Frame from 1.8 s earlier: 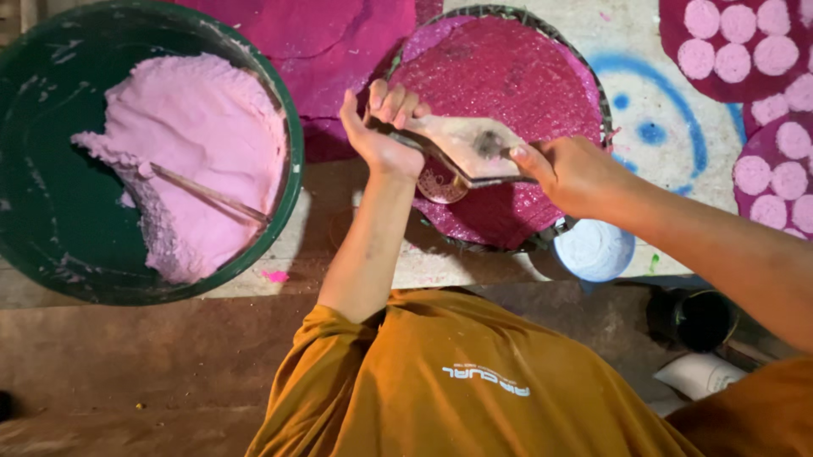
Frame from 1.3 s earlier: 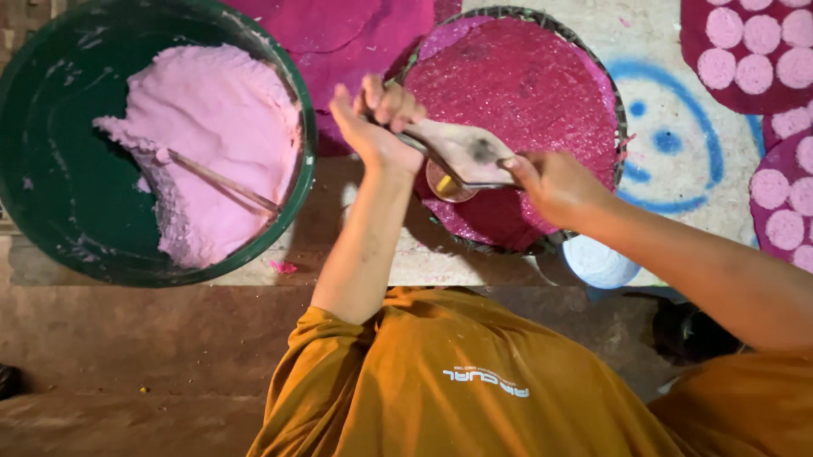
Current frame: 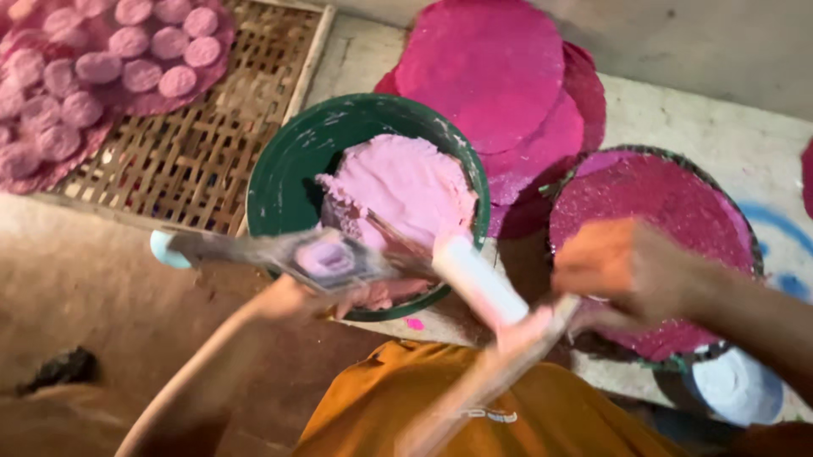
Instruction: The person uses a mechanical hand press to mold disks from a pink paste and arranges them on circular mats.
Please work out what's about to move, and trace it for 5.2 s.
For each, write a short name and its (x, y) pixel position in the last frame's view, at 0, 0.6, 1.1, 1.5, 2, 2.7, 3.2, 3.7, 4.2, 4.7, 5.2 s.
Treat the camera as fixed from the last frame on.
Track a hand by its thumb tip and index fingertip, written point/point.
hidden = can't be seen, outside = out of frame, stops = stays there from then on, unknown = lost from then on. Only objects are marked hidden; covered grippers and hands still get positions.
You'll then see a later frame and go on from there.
wooden hand press with brass nozzle: (394, 286) (389, 228) (364, 224) (312, 224) (253, 215) (248, 213) (283, 226) (334, 240) (272, 202) (289, 203) (300, 240)
wooden-handled spatula: (391, 234) (391, 234) (391, 234) (391, 234) (349, 198) (313, 238) (402, 242) (391, 243) (338, 265) (377, 248) (288, 243)
pale pink ring mold: (538, 261) (538, 261) (538, 261) (587, 267) (562, 283) stops
left hand: (367, 287)/(391, 269) (397, 263)/(402, 252) (371, 268)/(375, 252) (329, 260)/(321, 240) (280, 236)/(266, 222) (278, 236)/(267, 225) (299, 234)/(258, 195) (355, 255)/(329, 208) (296, 221)/(243, 172) (301, 218)/(257, 166) (338, 246)/(321, 201)
right hand: (565, 331)/(567, 299) (645, 293)/(634, 253) (621, 329)/(616, 287) (592, 285)/(584, 250) (391, 213)/(378, 196) (347, 245)/(348, 246) (469, 252)/(447, 238) (378, 265)/(369, 250) (386, 275)/(366, 241) (426, 259)/(404, 233) (384, 241)/(368, 227)

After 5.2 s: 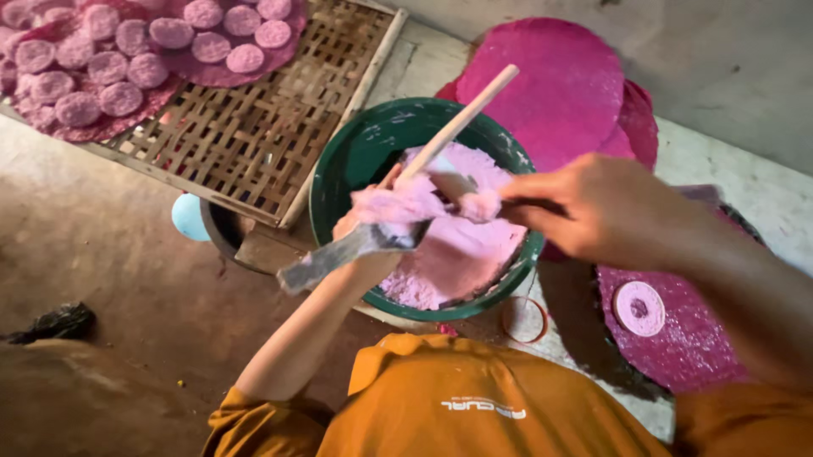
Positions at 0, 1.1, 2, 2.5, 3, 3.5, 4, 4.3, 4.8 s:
wooden hand press with brass nozzle: (394, 209) (405, 205) (402, 176) (394, 150) (596, 299) (614, 307) (663, 279) (632, 270) (644, 266)
wooden-handled spatula: (495, 201) (580, 249) (477, 244) (401, 237) stops
left hand: (433, 222)/(419, 176) (417, 224)/(403, 168) (401, 190)/(391, 135) (407, 203)/(409, 171) (550, 320)/(563, 290) (595, 324)/(609, 302) (613, 192)/(647, 189) (581, 183)/(604, 189) (608, 166)/(634, 194)
right hand: (511, 223)/(491, 207) (499, 255)/(493, 244) (483, 257)/(470, 229) (483, 240)/(474, 192) (733, 315)/(777, 225) (677, 350)/(694, 284) (715, 317)/(654, 344) (665, 317)/(632, 345) (675, 318)/(639, 343)

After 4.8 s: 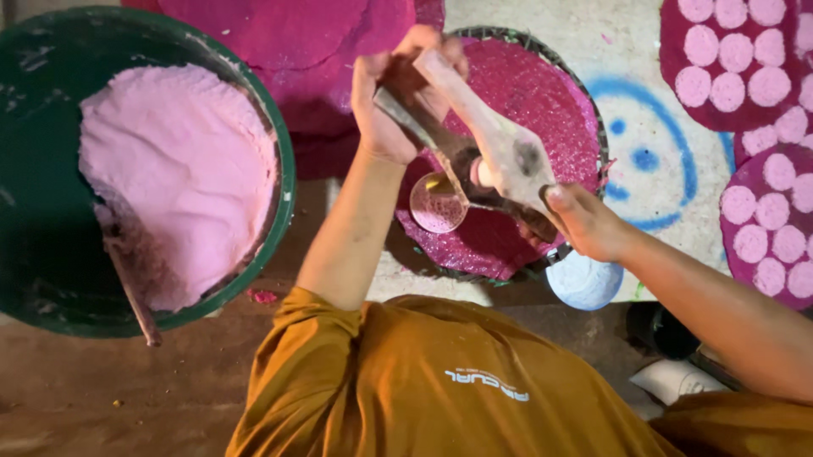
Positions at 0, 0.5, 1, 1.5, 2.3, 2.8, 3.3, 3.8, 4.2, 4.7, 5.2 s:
wooden hand press with brass nozzle: (489, 155) (524, 152) (622, 210) (653, 227) (650, 229) (636, 230) (619, 218) (493, 179) (445, 158) (456, 138) (465, 154)
pale pink ring mold: (438, 203) (438, 203) (437, 198) (472, 174) (452, 172) (432, 182) (441, 189) stops
left hand: (374, 53)/(432, 73) (399, 202)/(406, 164) (440, 226)/(417, 150) (458, 157)/(449, 143) (405, 198)/(425, 176) (406, 165)/(415, 148) (420, 180)/(422, 158) (371, 92)/(415, 83) (322, 93)/(345, 98) (355, 59)/(371, 74) (363, 76)/(380, 86)
right hand: (548, 193)/(530, 226) (586, 215)/(526, 210) (636, 291)/(566, 235) (650, 307)/(594, 240) (652, 302)/(600, 240) (642, 309)/(582, 243) (630, 297)/(572, 243) (550, 187)/(535, 245) (499, 176)/(515, 224) (506, 162)/(510, 185) (510, 168)/(519, 205)

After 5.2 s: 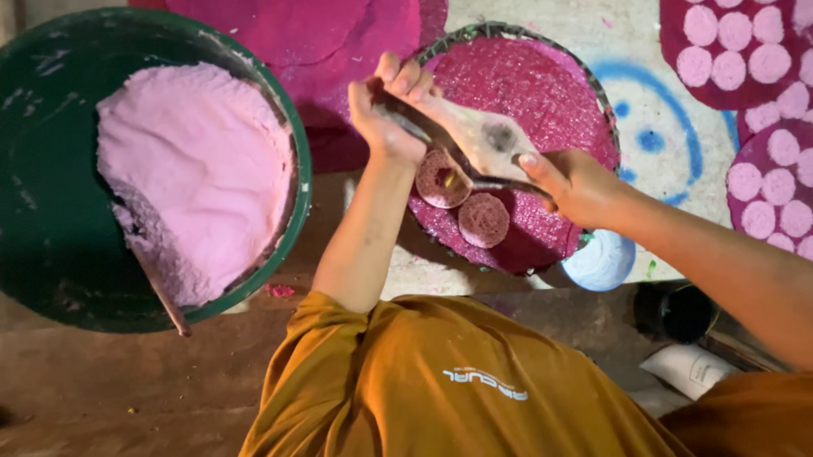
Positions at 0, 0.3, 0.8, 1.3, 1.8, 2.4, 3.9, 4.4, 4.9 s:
wooden hand press with brass nozzle: (473, 145) (470, 139) (533, 136) (615, 177) (623, 192) (581, 165) (481, 123) (513, 197) (482, 430)
pale pink ring mold: (443, 179) (443, 179) (443, 179) (446, 191) (446, 191) (463, 132) (452, 131) stops
left hand: (366, 69)/(383, 78) (365, 58)/(383, 68) (413, 176)/(433, 135) (428, 216)/(445, 179) (448, 224)/(439, 138) (439, 130)/(455, 86) (398, 48)/(406, 72) (512, 211)/(523, 170) (412, 401)/(425, 380)
right hand: (519, 158)/(529, 196) (517, 155)/(521, 185) (612, 209)/(551, 208) (653, 268)/(587, 244) (656, 273)/(588, 239) (634, 233)/(571, 239) (525, 123)/(542, 158) (601, 282)/(612, 200) outside/(555, 416)

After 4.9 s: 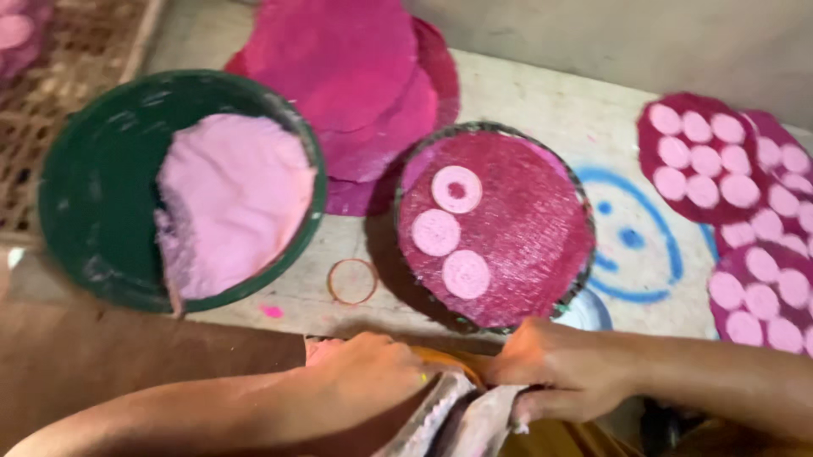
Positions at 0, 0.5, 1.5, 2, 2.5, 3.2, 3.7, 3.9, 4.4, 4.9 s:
wooden hand press with brass nozzle: (460, 419) (269, 267) (101, 201) (49, 197) (126, 215) (135, 228) (122, 213) (152, 214) (73, 201) (117, 184)
wooden-handled spatula: (170, 277) (193, 259) (241, 222) (265, 267) (296, 221) (231, 212) (189, 216) (212, 202) (211, 210) (263, 227)
left hand: (398, 399)/(412, 386) (216, 317)/(249, 289) (145, 221)/(122, 204) (97, 209)/(22, 179) (154, 217)/(93, 172) (161, 237)/(146, 200) (152, 231)/(132, 202) (164, 234)/(155, 200) (95, 203)/(66, 177) (135, 190)/(80, 151)
right hand: (525, 423)/(525, 405) (355, 153)/(341, 152) (256, 224)/(254, 220) (294, 273)/(263, 266) (324, 236)/(313, 220) (252, 230)/(235, 214) (214, 233)/(196, 202) (225, 225)/(212, 216) (247, 234)/(231, 204) (267, 241)/(267, 218)

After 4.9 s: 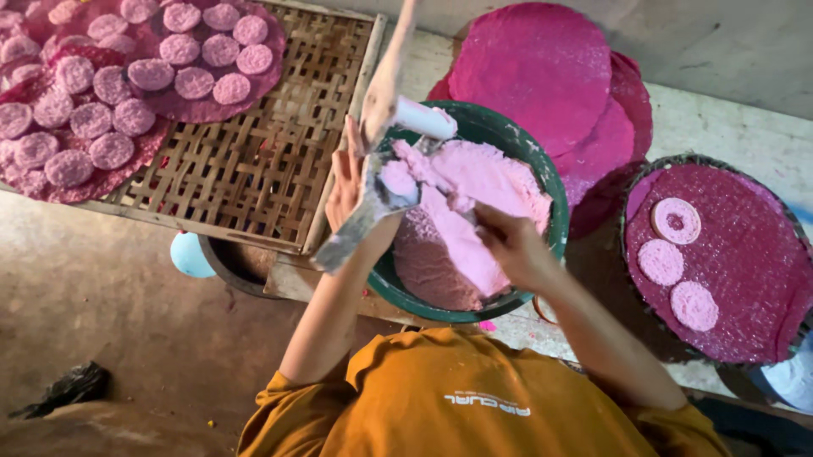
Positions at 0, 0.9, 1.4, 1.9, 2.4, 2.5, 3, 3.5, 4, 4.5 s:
wooden hand press with brass nozzle: (381, 165) (607, 273) (691, 340) (789, 251) (719, 199) (717, 199) (724, 199) (764, 205) outside outside
wooden-handled spatula: (476, 218) (454, 238) (442, 249) stops
left hand: (392, 172)/(362, 132) (530, 308)/(550, 282) (657, 348)/(667, 347) (774, 167)/outside (668, 113)/(687, 122) (662, 113)/(681, 125) (669, 106)/(710, 122) (621, 219)/(638, 200) (646, 230)/(653, 180) (650, 244)/(669, 224)
right hand: (478, 232)/(474, 210) (766, 240)/(675, 177) (756, 366)/(781, 315) outside/(738, 315) (760, 237)/(731, 276) (756, 234)/(726, 275) (774, 233)/(728, 264) outside/(736, 251) outside/(780, 291) outside/(788, 320)

